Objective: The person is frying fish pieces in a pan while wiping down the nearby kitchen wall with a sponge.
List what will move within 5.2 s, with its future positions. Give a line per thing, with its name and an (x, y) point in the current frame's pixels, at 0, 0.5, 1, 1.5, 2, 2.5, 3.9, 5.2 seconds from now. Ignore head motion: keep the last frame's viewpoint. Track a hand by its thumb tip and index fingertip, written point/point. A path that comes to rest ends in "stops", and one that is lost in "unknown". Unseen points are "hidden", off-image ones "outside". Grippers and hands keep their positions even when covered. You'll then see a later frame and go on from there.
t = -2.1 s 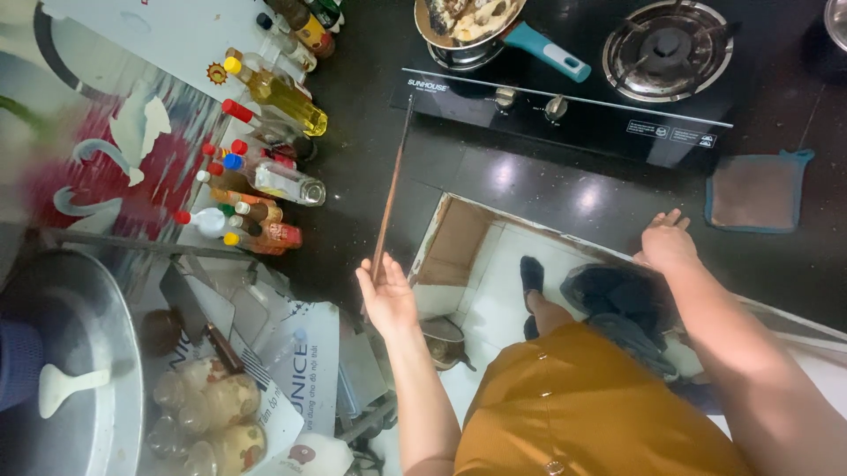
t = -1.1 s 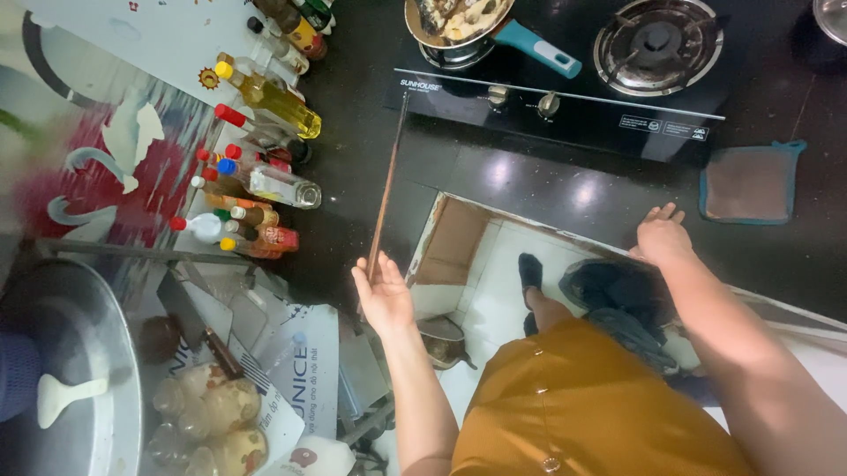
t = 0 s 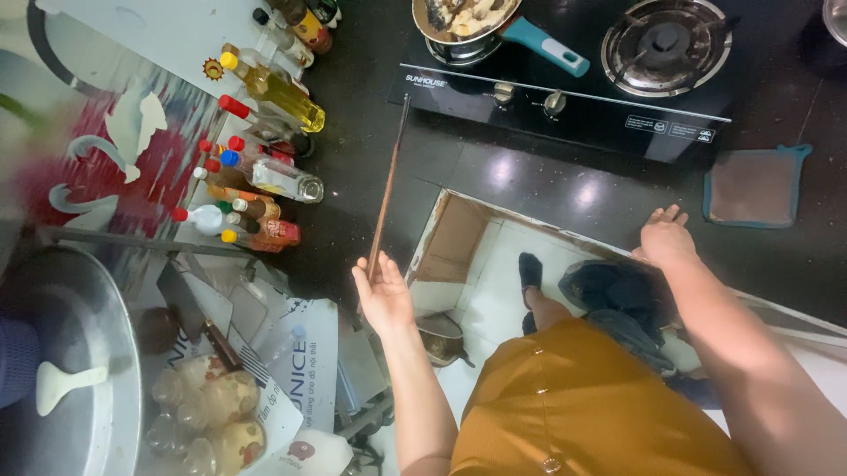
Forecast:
pair of brown wooden chopsticks: (384, 205) (386, 207) (387, 207) (389, 207) (390, 206) (396, 178) (401, 68) (400, 40)
left hand: (354, 272)/(363, 263) (355, 273)/(364, 264) (356, 273)/(366, 265) (357, 272)/(367, 264) (358, 271)/(367, 262) (360, 242)/(370, 233) (369, 81)/(368, 76) (373, 20)/(382, 31)
right hand: (636, 253)/(661, 207) (636, 253)/(659, 207) (635, 254)/(660, 206) (636, 252)/(660, 206) (635, 254)/(661, 206) (637, 253)/(663, 207) (612, 164)/(616, 140) (546, 78)/(546, 54)

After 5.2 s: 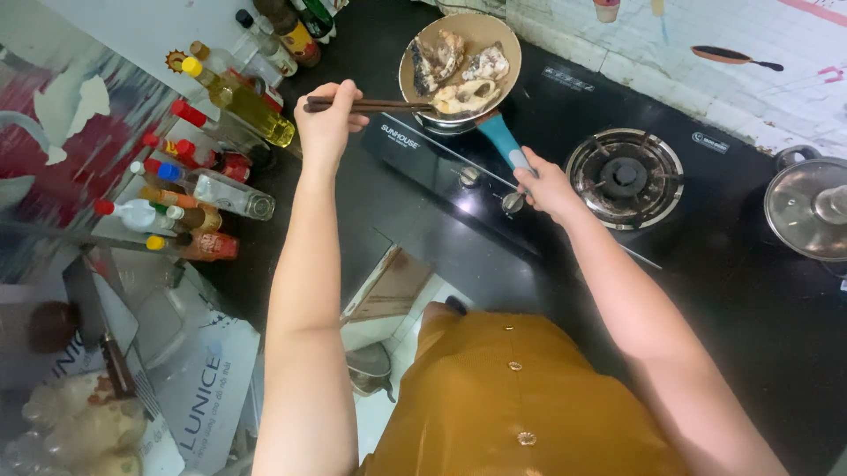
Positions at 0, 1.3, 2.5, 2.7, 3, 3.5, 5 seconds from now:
pair of brown wooden chopsticks: (375, 106) (396, 100) (445, 143) (445, 145) (441, 141) (419, 126) (444, 126)
left hand: (348, 82)/(358, 92) (400, 90)/(397, 88) (455, 160)/(448, 155) (455, 161)/(447, 158) (451, 154)/(444, 150) (429, 124)/(427, 117) (445, 135)/(443, 129)

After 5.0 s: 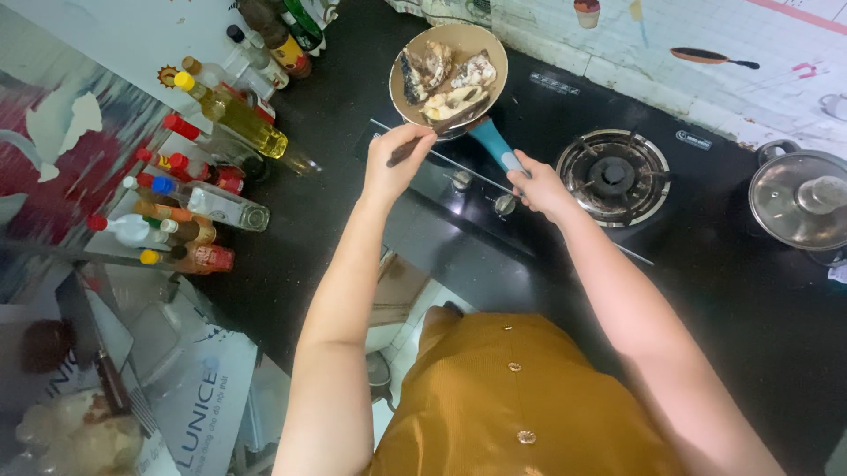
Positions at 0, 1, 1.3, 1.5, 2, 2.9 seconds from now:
pair of brown wooden chopsticks: (433, 130) (373, 129) (377, 135) (376, 134) (346, 120) (348, 125)
left hand: (433, 139)/(431, 132) (363, 124)/(363, 125) (371, 133)/(372, 135) (364, 133)/(366, 134) (319, 109)/(322, 112) (318, 120)/(322, 123)

